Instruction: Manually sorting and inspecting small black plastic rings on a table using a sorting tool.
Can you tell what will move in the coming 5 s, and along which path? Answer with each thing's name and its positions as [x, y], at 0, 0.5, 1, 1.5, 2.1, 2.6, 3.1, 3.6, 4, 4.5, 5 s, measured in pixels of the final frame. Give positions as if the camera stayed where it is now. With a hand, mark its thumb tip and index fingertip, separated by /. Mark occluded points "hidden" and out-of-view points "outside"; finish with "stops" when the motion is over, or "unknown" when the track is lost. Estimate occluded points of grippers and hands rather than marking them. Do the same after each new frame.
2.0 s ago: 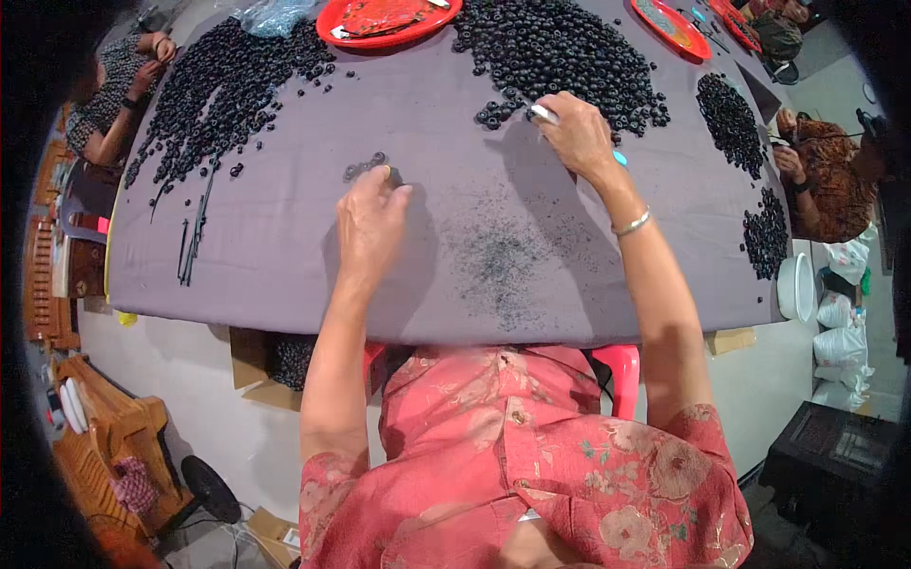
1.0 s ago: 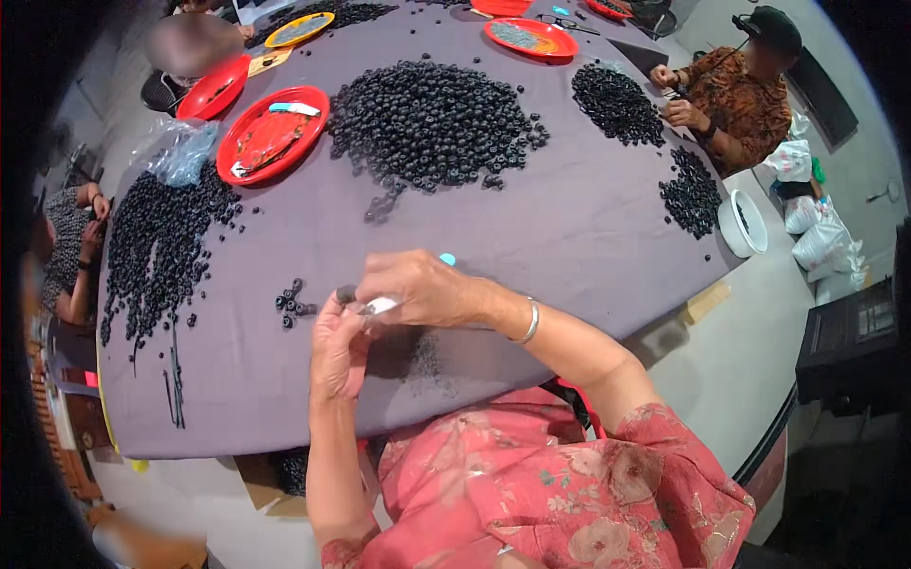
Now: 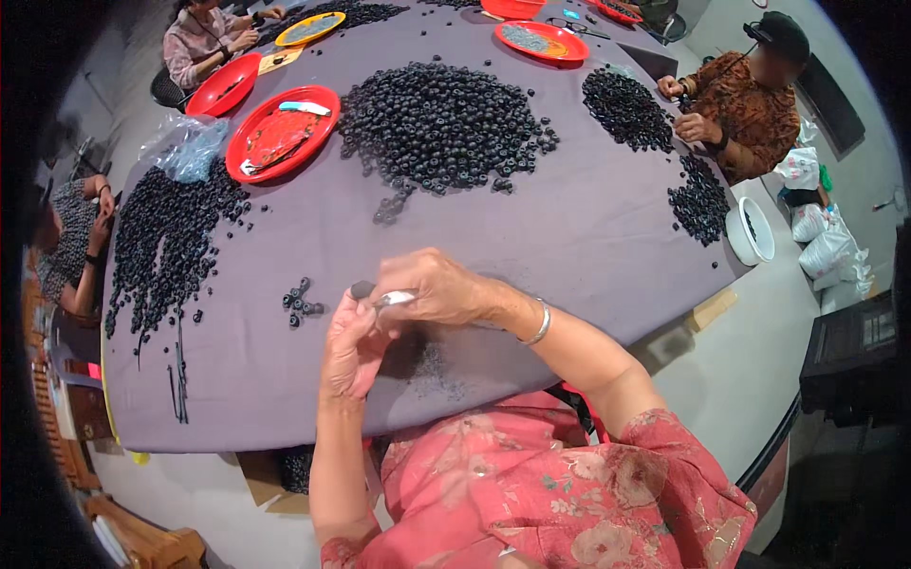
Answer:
craft knife with white and blue handle: [399, 299] [400, 299] [401, 295] [412, 271] [383, 296] [384, 292] [406, 285] [418, 242] [396, 210] [410, 282] [389, 303]
left hand: [372, 307]/[369, 283] [372, 308]/[369, 281] [361, 305]/[368, 291] [366, 304]/[365, 286] [352, 297]/[354, 285] [356, 299]/[359, 286] [369, 303]/[375, 284] [365, 310]/[358, 306] [325, 308]/[310, 305] [366, 295]/[382, 279] [361, 304]/[362, 284]
right hand: [385, 312]/[381, 304] [381, 315]/[375, 302] [387, 314]/[387, 305] [389, 291]/[383, 280] [385, 303]/[376, 285] [385, 297]/[379, 284] [390, 295]/[380, 280] [410, 250]/[416, 247] [385, 221]/[397, 206] [388, 307]/[384, 296] [381, 334]/[375, 311]

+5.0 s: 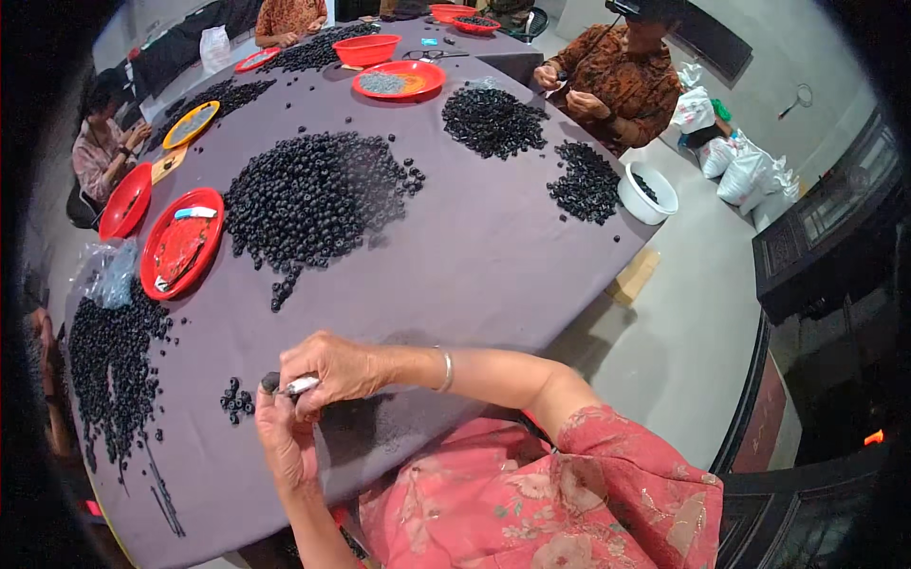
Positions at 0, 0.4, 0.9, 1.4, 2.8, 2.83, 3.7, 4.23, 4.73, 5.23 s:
craft knife with white and blue handle: [302, 384] [295, 386] [299, 387] [299, 373] [302, 377] [302, 376] [299, 334] [284, 301] [302, 365] [316, 370]
left hand: [280, 392]/[278, 373] [282, 395]/[276, 376] [288, 400]/[279, 369] [277, 398]/[266, 369] [281, 386]/[273, 368] [281, 386]/[274, 368] [306, 401]/[295, 374] [254, 399]/[243, 401] [280, 388]/[280, 369] [289, 392]/[289, 371]
right hand: [304, 414]/[293, 395] [298, 407]/[292, 386] [302, 406]/[300, 391] [294, 380]/[291, 371] [303, 381]/[297, 368] [303, 379]/[297, 367] [298, 350]/[297, 346] [286, 303]/[282, 300] [291, 386]/[280, 377] [308, 394]/[296, 381]

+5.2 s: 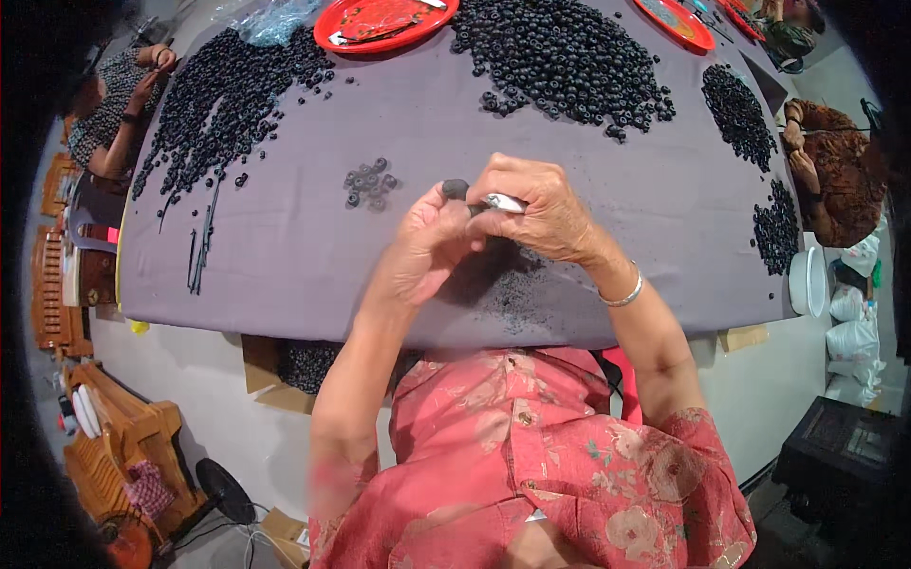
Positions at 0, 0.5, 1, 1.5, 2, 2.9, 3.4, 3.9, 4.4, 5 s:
craft knife with white and blue handle: [507, 203] [506, 181] [480, 203] [478, 201] [496, 175] [513, 105] [511, 163] [511, 196] [517, 196] [510, 194]
small black plastic ring: hidden hidden hidden hidden hidden hidden [484, 167] [482, 186] [480, 207] [464, 199]
left hand: [460, 206]/[466, 187] [458, 198]/[460, 187] [443, 192]/[449, 180] [446, 193]/[449, 184] [485, 216]/[482, 191] [420, 202]/[408, 196] [423, 190]/[408, 172] [466, 200]/[470, 185] [465, 201]/[470, 186] [452, 194]/[455, 183]
right hand: [478, 221]/[476, 201] [474, 193]/[476, 189] [481, 211]/[478, 187] [479, 207]/[475, 189] [486, 184]/[483, 171] [505, 113]/[508, 100] [485, 173]/[486, 159] [481, 209]/[479, 192] [486, 215]/[483, 203] [489, 203]/[488, 180]

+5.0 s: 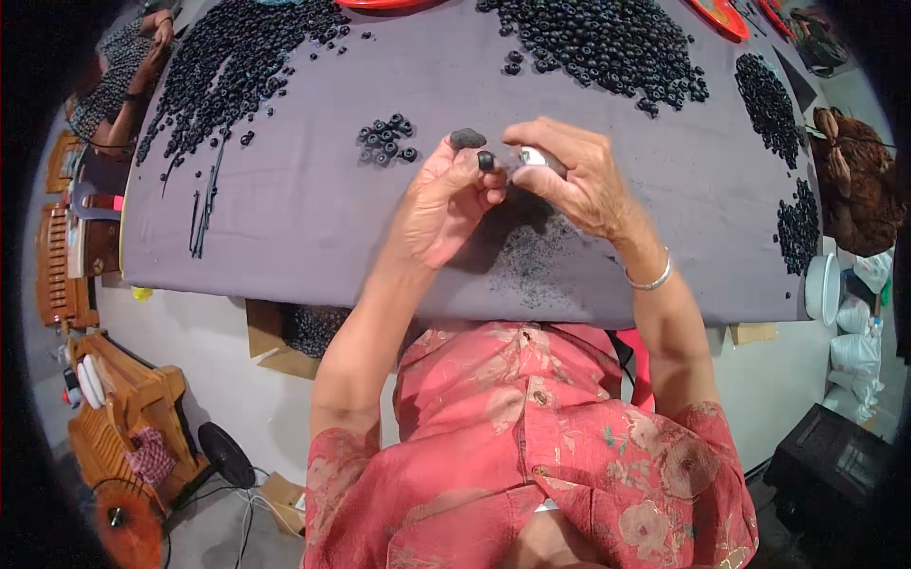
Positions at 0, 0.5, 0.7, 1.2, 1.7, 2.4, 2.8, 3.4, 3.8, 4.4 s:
craft knife with white and blue handle: [537, 158] [505, 165] [504, 165] [539, 161] [525, 184] [514, 77] [486, 168] [503, 177] [501, 177] [536, 163]
small black plastic ring: [485, 161] [486, 159] [486, 161] [504, 172] hidden hidden hidden hidden hidden hidden
left hand: [473, 154]/[476, 143] [468, 152]/[475, 138] [467, 152]/[477, 139] [492, 164]/[495, 149] [495, 182]/[490, 162] [416, 149]/[405, 133] [468, 167]/[470, 145] [470, 174]/[473, 149] [482, 177]/[480, 148] [484, 166]/[482, 147]
right hand: [513, 167]/[513, 142] [505, 173]/[503, 148] [506, 172]/[505, 149] [521, 163]/[514, 143] [502, 182]/[503, 176] [515, 87]/[511, 75] [477, 192]/[485, 161] [485, 198]/[481, 170] [487, 191]/[489, 172] [506, 172]/[496, 159]

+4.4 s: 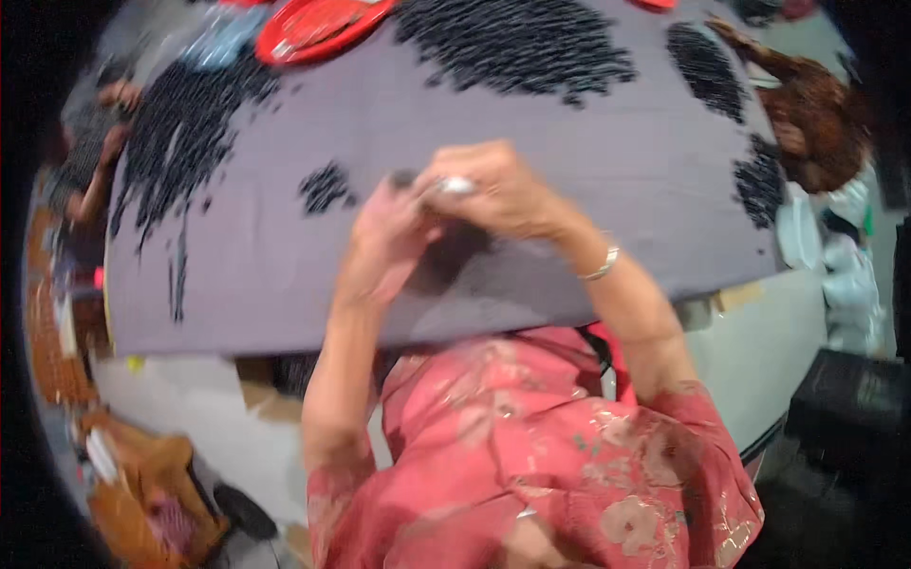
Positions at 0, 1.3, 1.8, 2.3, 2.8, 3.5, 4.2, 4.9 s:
craft knife with white and blue handle: [458, 186] [418, 183] [459, 198] [465, 104] [425, 104] [433, 208] [443, 210] [470, 174]
small black plastic ring: [432, 84] [432, 84] [432, 84] [432, 84] hidden hidden hidden [430, 196]
left hand: [411, 200]/[410, 181] [408, 194]/[414, 178] [422, 202]/[427, 182] [362, 216]/[351, 214] [353, 198]/[343, 192] [411, 216]/[413, 185] [426, 216]/[414, 194] [413, 196]/[412, 179]
right hand: [431, 200]/[421, 191] [429, 184]/[424, 167] [431, 210]/[428, 197] [453, 111]/[463, 104] [429, 115]/[430, 105] [424, 227]/[417, 205] [430, 234]/[430, 212] [442, 195]/[434, 180]

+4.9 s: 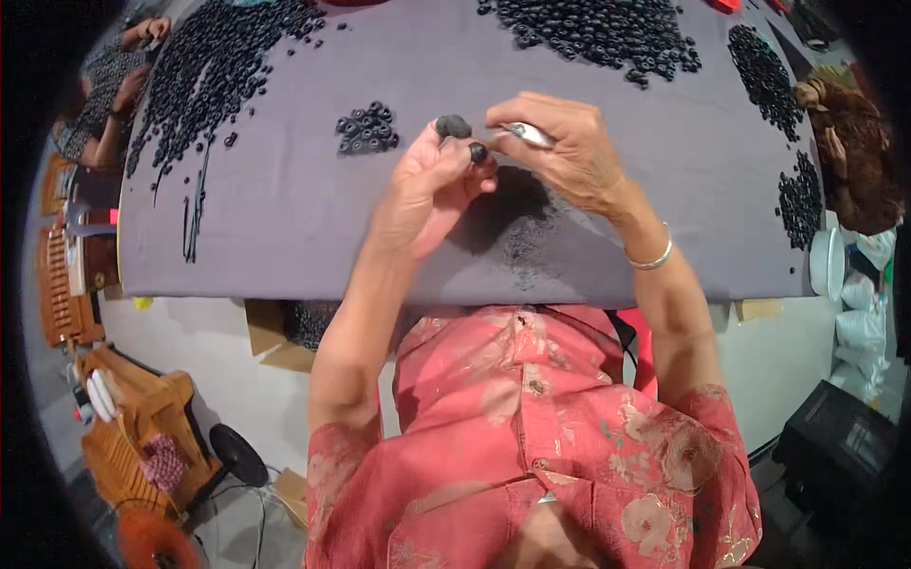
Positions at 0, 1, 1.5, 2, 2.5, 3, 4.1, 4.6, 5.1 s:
craft knife with white and blue handle: [532, 135] [490, 149] [516, 165] [541, 46] [519, 87] [517, 159] [509, 145] [484, 149] [483, 148]
small black plastic ring: hidden hidden hidden hidden [498, 90] [487, 105] [462, 144] [466, 142] [469, 146]
left hand: [466, 149]/[465, 131] [460, 147]/[460, 132] [474, 163]/[471, 140] [410, 163]/[403, 157] [404, 143]/[388, 131] [475, 160]/[470, 140] [448, 142]/[454, 128] [449, 141]/[454, 135] [455, 141]/[461, 133]
right hand: [498, 152]/[492, 135] [494, 154]/[492, 133] [492, 172]/[485, 151] [538, 53]/[535, 46] [510, 99]/[504, 83] [488, 170]/[483, 149] [494, 159]/[492, 127] [488, 158]/[484, 131] [490, 155]/[483, 133]

